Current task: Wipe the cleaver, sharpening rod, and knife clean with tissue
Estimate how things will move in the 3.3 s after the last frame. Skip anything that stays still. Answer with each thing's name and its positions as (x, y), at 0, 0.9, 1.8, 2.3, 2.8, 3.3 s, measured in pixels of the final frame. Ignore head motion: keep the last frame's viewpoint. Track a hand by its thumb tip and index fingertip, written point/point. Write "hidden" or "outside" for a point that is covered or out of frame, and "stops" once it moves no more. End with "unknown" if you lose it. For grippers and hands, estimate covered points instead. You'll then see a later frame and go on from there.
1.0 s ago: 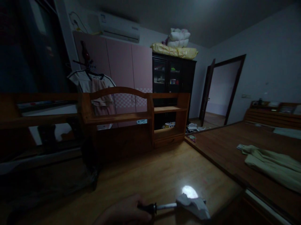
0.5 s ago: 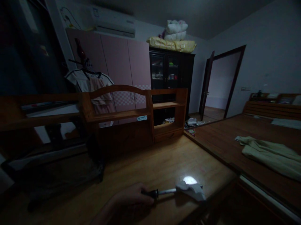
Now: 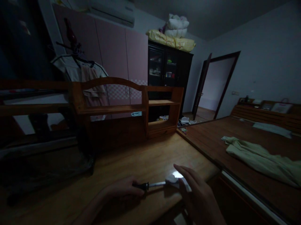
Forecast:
sharpening rod with black handle: (158, 184) hidden (138, 161) (138, 164) (134, 164) (121, 165)
white tissue: (176, 181) (176, 177) (141, 176) (140, 168) (140, 166) (138, 166)
right hand: (181, 184)/(174, 170) (184, 182)/(180, 173) (152, 180)/(146, 172) (142, 164)/(138, 161) (141, 162)/(139, 163) (145, 163)/(140, 161)

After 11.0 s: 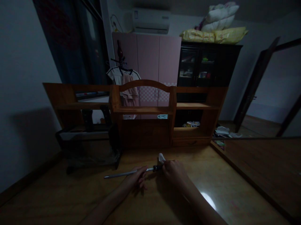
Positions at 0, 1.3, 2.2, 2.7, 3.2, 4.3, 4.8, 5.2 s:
white tissue: (162, 159) (163, 159) (162, 159) (162, 159) (156, 160) (160, 159) (156, 162) (158, 168)
right hand: (166, 165)/(165, 169) (166, 165)/(165, 168) (166, 166)/(164, 168) (166, 166)/(164, 168) (163, 170)/(159, 169) (165, 167)/(164, 171) (162, 166)/(162, 171) (162, 165)/(161, 172)

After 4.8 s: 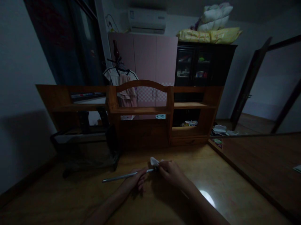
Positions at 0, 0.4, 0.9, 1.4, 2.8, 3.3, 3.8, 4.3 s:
sharpening rod with black handle: (138, 175) (138, 176) (139, 176) (133, 177) (132, 173) (132, 175) stops
white tissue: (155, 162) (157, 168) (158, 171) (152, 169) (164, 159) (164, 169) (162, 167) (163, 167)
right hand: (161, 166)/(161, 172) (161, 165)/(160, 172) (160, 167)/(161, 174) (156, 168)/(155, 173) (165, 158)/(164, 162) (164, 159)/(161, 160) stops

